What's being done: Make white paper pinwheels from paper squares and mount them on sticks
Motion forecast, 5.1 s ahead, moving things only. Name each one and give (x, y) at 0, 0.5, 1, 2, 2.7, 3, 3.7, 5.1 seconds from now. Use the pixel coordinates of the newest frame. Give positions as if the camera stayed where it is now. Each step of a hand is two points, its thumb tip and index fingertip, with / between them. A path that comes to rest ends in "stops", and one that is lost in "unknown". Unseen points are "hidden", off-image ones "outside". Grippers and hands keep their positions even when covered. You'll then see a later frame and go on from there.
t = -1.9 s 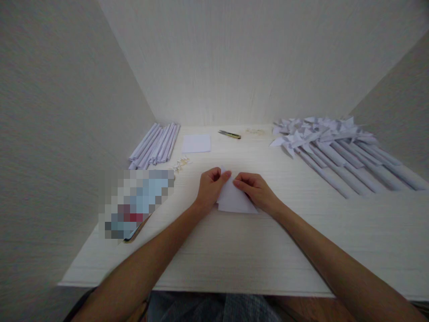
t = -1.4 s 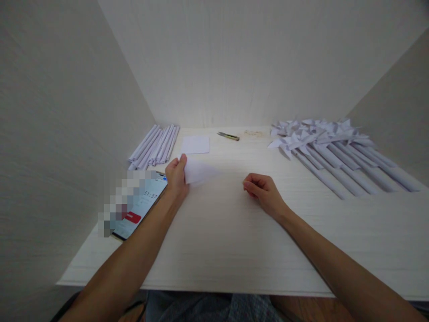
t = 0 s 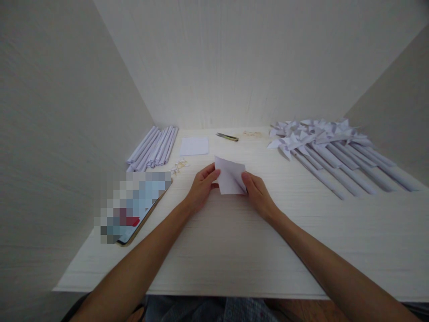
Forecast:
creased white paper square: (231, 176) (230, 181) (234, 176) (231, 179) (237, 168) (225, 165) (212, 156) (206, 155)
small gold-handled thread snips: (227, 137) (227, 137) (227, 137) (227, 137) (227, 137) (227, 137) (226, 136) (238, 139)
left hand: (222, 171)/(225, 163) (223, 171)/(225, 172) (232, 180)/(230, 175) (229, 179)/(226, 174) (230, 175)/(227, 169) (222, 172)/(219, 171) (209, 163)/(207, 163) (206, 162)/(206, 163)
right hand: (241, 172)/(235, 185) (241, 171)/(240, 178) (245, 168)/(244, 178) (236, 175)/(235, 171) (236, 174)/(240, 174) (248, 149)/(246, 159) (225, 135)/(227, 132) (238, 137)/(234, 147)

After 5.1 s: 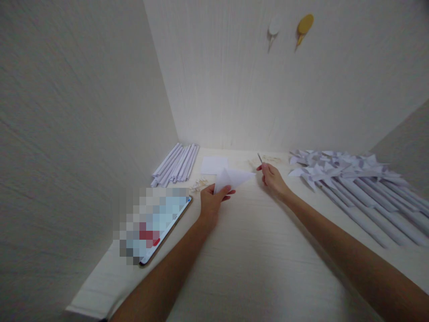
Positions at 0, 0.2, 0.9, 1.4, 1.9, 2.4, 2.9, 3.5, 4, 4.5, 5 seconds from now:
creased white paper square: (231, 179) (233, 179) (243, 185) (243, 185) (243, 185) (241, 185) (241, 184) (237, 183) (257, 196) (256, 203) (254, 203)
small gold-handled thread snips: (263, 165) (269, 192) (256, 209) (256, 209) (256, 209) (255, 209) (255, 210) (255, 209) (291, 199) stops
left hand: (231, 186)/(229, 186) (233, 187)/(231, 186) (241, 192)/(239, 191) (240, 192)/(239, 191) (241, 192)/(239, 191) (241, 192)/(239, 191) (239, 191)/(238, 192) (237, 190)/(235, 190) (257, 206)/(256, 208) (250, 199)/(250, 202) (247, 195)/(246, 201)
right hand: (262, 163)/(256, 171) (269, 193)/(262, 202) (255, 207)/(255, 222) (255, 207)/(256, 222) (255, 207)/(257, 222) (254, 206)/(255, 222) (254, 206)/(255, 222) (253, 206)/(252, 220) (281, 191)/(280, 200) (273, 202)/(275, 195) (270, 198)/(280, 208)

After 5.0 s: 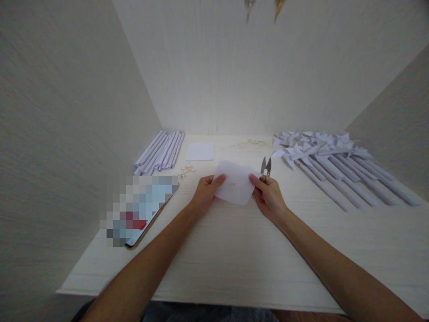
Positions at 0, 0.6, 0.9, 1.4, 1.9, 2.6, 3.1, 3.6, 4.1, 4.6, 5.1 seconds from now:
creased white paper square: (235, 182) (238, 172) (238, 169) (239, 168) (237, 157) (230, 145) (234, 144) stops
small gold-handled thread snips: (265, 174) (273, 172) (275, 173) (273, 173) (265, 171) (252, 176) (248, 178) stops
left hand: (228, 175)/(228, 182) (222, 171)/(226, 173) (241, 189)/(239, 196) (239, 181)/(237, 188) (243, 172)/(240, 175) (237, 161)/(236, 166) (243, 161)/(241, 165) (243, 162)/(242, 167) stops
right hand: (249, 176)/(259, 185) (255, 173)/(263, 181) (256, 172)/(264, 182) (256, 171)/(262, 180) (263, 168)/(253, 170) (252, 172)/(243, 179) (249, 175)/(242, 187) stops

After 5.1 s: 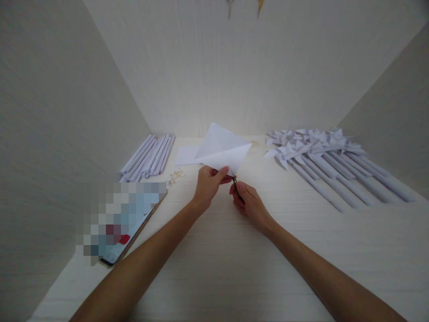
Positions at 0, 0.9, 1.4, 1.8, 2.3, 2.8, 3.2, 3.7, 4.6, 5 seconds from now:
creased white paper square: (223, 148) (223, 149) (224, 149) (224, 149) (225, 149) (225, 150) (225, 150) (229, 153) stops

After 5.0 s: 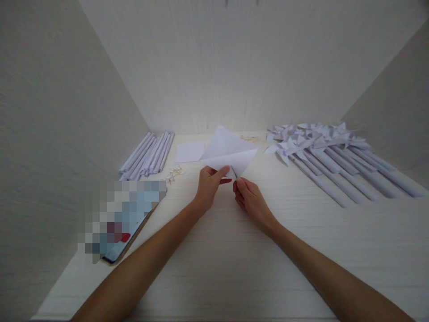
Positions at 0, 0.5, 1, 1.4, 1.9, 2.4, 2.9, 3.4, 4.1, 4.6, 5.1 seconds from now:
creased white paper square: (229, 152) (229, 156) (230, 156) (231, 156) (232, 158) (232, 158) (230, 159) (206, 148) (216, 144) (219, 146) (221, 147)
left hand: (232, 166)/(228, 170) (230, 165)/(228, 163) (230, 167)/(229, 164) (230, 167)/(229, 164) (231, 168)/(230, 165) (231, 168)/(229, 165) (223, 165)/(221, 165) (205, 160)/(199, 163) (224, 161)/(225, 160) (227, 162)/(228, 165) (229, 164)/(229, 163)

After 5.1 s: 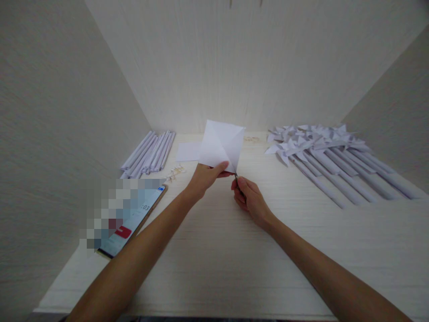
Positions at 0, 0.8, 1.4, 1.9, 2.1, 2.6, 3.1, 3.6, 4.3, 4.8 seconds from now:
creased white paper square: (222, 146) (223, 146) (224, 145) (226, 149) (228, 151) (228, 152) (230, 154) (231, 154) (234, 156) (229, 152)
left hand: (230, 163)/(229, 162) (230, 164)/(229, 162) (230, 164)/(230, 161) (232, 167)/(231, 163) (233, 169)/(233, 164) (233, 169)/(232, 165) (235, 172)/(234, 166) (236, 173)/(235, 167) (238, 175)/(236, 169) (230, 163)/(226, 160)

